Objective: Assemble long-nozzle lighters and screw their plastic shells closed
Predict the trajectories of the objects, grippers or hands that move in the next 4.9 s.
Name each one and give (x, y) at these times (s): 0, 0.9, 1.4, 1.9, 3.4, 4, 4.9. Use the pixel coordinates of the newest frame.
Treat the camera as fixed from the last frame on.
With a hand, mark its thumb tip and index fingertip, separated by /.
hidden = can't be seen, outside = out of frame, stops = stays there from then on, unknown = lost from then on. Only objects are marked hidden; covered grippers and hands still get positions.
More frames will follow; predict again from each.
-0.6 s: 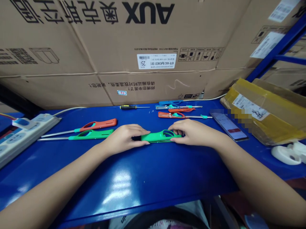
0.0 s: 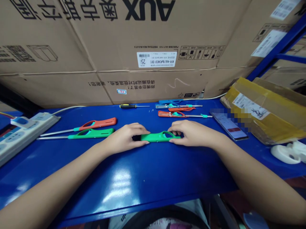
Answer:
green long-nozzle lighter: (165, 137) (166, 137) (166, 137) (160, 136) (164, 129) (164, 123) (162, 125)
left hand: (148, 143)/(152, 135) (148, 143)/(152, 136) (148, 142)/(152, 136) (149, 140)/(153, 134) (150, 134)/(150, 129) (145, 129)/(146, 125) (149, 124)/(146, 128)
right hand: (171, 141)/(169, 136) (182, 139)/(180, 142) (182, 138)/(182, 140) (159, 140)/(156, 134) (165, 133)/(163, 128) (169, 127)/(169, 122) (166, 131)/(160, 119)

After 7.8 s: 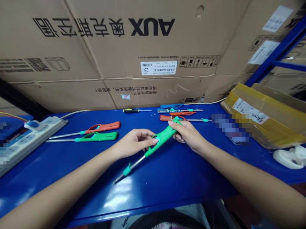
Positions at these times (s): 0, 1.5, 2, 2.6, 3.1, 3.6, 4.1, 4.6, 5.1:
green long-nozzle lighter: (155, 143) (143, 143) stops
black and yellow screwdriver: (135, 111) (135, 111) (135, 111) (135, 111) (135, 111) (134, 111) (174, 111) (196, 122) (194, 126)
tiny silver screw: (152, 116) hidden (140, 119) (143, 124) (148, 128) (153, 134) (159, 139) (166, 146) (166, 146)
left hand: (159, 141)/(159, 141) (157, 145)/(162, 138) (138, 120)/(138, 117) (147, 125)/(149, 126) (149, 129)/(151, 129) (151, 135)/(153, 136) (157, 142)/(159, 145) (165, 148)/(166, 150) (165, 150)/(167, 151)
right hand: (167, 121)/(176, 134) (148, 114)/(148, 109) (142, 118)/(144, 119) (142, 124)/(150, 117) (146, 112)/(152, 113) (127, 113)/(127, 107) (170, 105)/(172, 105) (205, 111)/(199, 111) (201, 117)/(196, 116)

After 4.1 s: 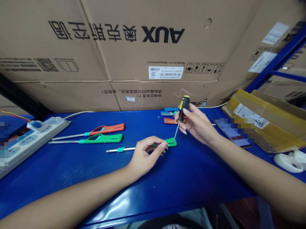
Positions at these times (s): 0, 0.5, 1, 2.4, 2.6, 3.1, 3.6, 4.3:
green long-nozzle lighter: (150, 147) (150, 147) (150, 147) (150, 147) (150, 147) (150, 147) (150, 147) (155, 154)
black and yellow screwdriver: (181, 114) (202, 123) (199, 126) (196, 126) (196, 125) (196, 126) (198, 123) (195, 126)
tiny silver screw: (168, 142) (174, 149) (174, 149) (173, 148) (173, 147) (173, 148) (174, 144) (181, 145)
left hand: (166, 144)/(168, 148) (173, 151)/(174, 153) (174, 152)/(175, 154) (173, 151)/(175, 152) (173, 150)/(174, 151) (174, 151)/(175, 151) (169, 148)/(172, 143) (171, 156)/(172, 150)
right hand: (181, 109)/(180, 109) (215, 115)/(208, 115) (212, 120)/(206, 120) (204, 120)/(201, 120) (204, 120)/(201, 119) (204, 120)/(201, 119) (209, 117)/(204, 116) (199, 123)/(198, 120)

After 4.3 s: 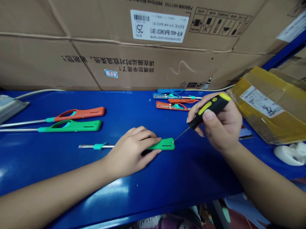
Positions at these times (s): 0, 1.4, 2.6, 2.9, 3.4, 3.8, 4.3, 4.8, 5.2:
black and yellow screwdriver: (200, 118) (197, 124) (192, 123) (195, 131) (197, 126) (195, 126) (200, 126) (201, 125) (202, 132)
tiny silver screw: (173, 142) (173, 142) (174, 142) (175, 142) (176, 142) (177, 142) (179, 142) (180, 144) hidden
right hand: (204, 111)/(203, 106) (199, 124)/(198, 114) (200, 125)/(196, 102) (194, 143)/(194, 119) (201, 122)/(206, 113) (215, 120)/(200, 104) (226, 112)/(203, 119) (218, 116)/(204, 115) (218, 132)/(209, 126)

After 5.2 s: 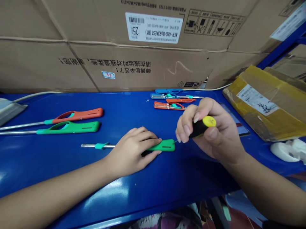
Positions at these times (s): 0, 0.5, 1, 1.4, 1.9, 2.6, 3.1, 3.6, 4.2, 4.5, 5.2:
black and yellow screwdriver: (194, 130) (192, 129) (194, 129) (194, 127) (195, 127) (194, 127) (192, 135) (194, 129) (190, 139) (190, 131) (190, 132)
right hand: (208, 130)/(201, 124) (212, 119)/(189, 124) (215, 118)/(190, 128) (219, 110)/(194, 120) (218, 108)/(199, 119) (201, 127)/(200, 122) (204, 141)/(202, 131) (210, 121)/(198, 130) (206, 141)/(188, 142) (209, 117)/(186, 122) (211, 117)/(186, 129)

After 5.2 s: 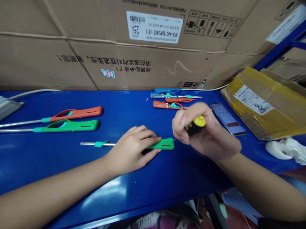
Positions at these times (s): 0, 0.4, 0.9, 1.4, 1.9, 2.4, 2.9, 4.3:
green long-nozzle lighter: (142, 144) (142, 144) (142, 144) (142, 144) (142, 145) (142, 144) (142, 144) (128, 136)
black and yellow screwdriver: (190, 129) (191, 126) (187, 133) (187, 136) (191, 132) (190, 129) (190, 126) (169, 120)
left hand: (159, 150)/(162, 143) (159, 150)/(162, 142) (159, 150)/(162, 143) (159, 150)/(162, 143) (159, 150)/(163, 143) (159, 150)/(163, 143) (159, 150)/(163, 142) (152, 141)/(158, 130)
right hand: (210, 114)/(186, 126) (191, 130)/(194, 124) (200, 136)/(189, 135) (201, 137)/(188, 135) (208, 123)/(190, 138) (212, 111)/(187, 126) (209, 115)/(195, 119) (167, 125)/(159, 118)

